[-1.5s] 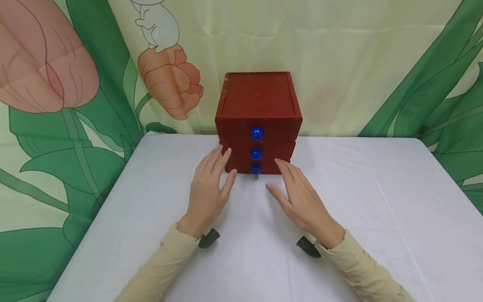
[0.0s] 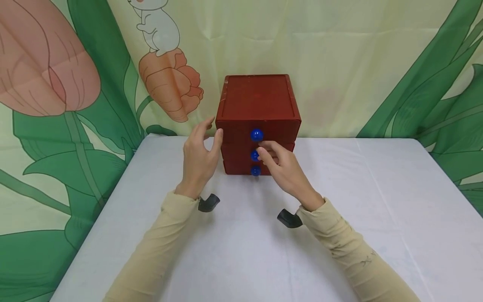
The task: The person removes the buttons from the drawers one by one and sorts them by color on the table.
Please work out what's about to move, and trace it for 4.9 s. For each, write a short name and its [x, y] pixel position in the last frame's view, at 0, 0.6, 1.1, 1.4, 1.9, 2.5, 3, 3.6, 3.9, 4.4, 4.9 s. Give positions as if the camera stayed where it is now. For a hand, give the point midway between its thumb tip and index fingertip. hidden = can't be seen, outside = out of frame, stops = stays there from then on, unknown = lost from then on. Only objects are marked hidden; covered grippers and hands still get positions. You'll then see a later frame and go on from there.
red drawer with blue knob: [258, 133] [258, 133] [258, 132] [258, 133] [258, 134] [258, 139] [258, 147] [259, 151] [259, 154] [259, 158] [260, 162]
left hand: [220, 123] [222, 116] stops
right hand: [261, 148] [258, 143] [256, 140] [256, 140] [256, 142] [257, 150] [256, 157] [257, 163] [257, 167] [257, 171] [258, 176]

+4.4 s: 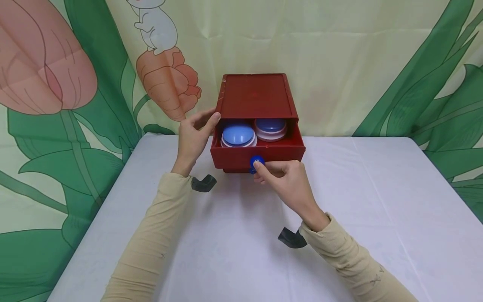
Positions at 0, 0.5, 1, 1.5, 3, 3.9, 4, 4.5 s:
red drawer with blue knob: [257, 156] [258, 159] [258, 163] [258, 166] [258, 171] stops
right hand: [256, 169] [256, 174] [256, 179] [256, 183] [266, 184] [284, 163] [284, 160] [277, 146]

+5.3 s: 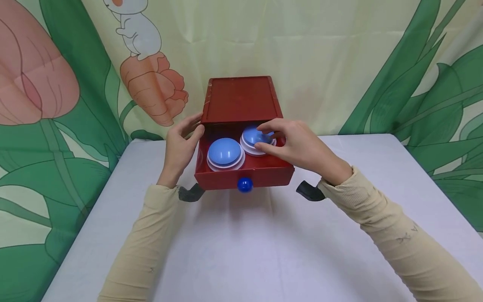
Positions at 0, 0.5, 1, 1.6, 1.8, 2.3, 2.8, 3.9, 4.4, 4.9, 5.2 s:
blue button with white base: [257, 139] [257, 139] [256, 139] [257, 143] [257, 143] [258, 144] [258, 146] [259, 142] [264, 137] [275, 130] [285, 127]
right hand: [260, 141] [255, 139] [254, 140] [256, 143] [256, 143] [256, 142] [254, 145] [256, 143] [262, 137] [275, 129] [285, 126]

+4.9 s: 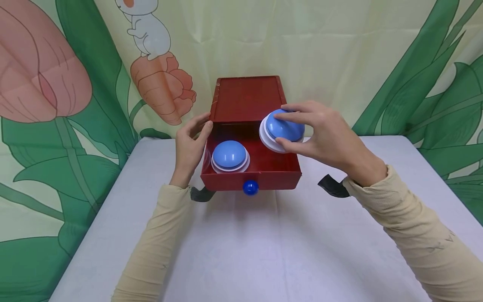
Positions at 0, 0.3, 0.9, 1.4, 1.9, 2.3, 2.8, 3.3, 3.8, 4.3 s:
blue button with white base: [281, 131] [293, 128] [310, 126] [320, 131] [322, 141] [324, 147] [325, 154] [323, 158] [323, 161] [323, 163]
right hand: [282, 130] [293, 127] [312, 125] [323, 127] [325, 137] [325, 143] [325, 150] [323, 154] [322, 158] [322, 159]

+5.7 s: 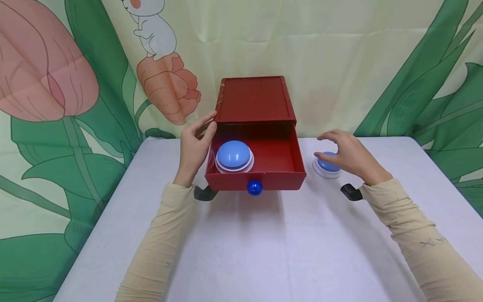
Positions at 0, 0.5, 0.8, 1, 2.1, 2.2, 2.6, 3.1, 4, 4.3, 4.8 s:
right hand: [321, 148] [315, 141] [312, 137] [310, 135] [288, 131] [285, 132] [270, 138] [253, 145] [234, 152] stops

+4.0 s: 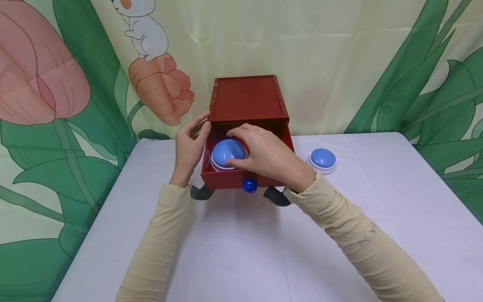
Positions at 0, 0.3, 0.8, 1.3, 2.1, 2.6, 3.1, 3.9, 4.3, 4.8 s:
blue button with white base: [229, 155] [228, 156] [228, 155] [229, 155] [234, 150] [247, 144] [258, 139] [281, 130] [297, 129] [311, 128]
right hand: [229, 151] [227, 152] [228, 153] [226, 151] [231, 147] [244, 142] [257, 136] [282, 127] [298, 125] [312, 124]

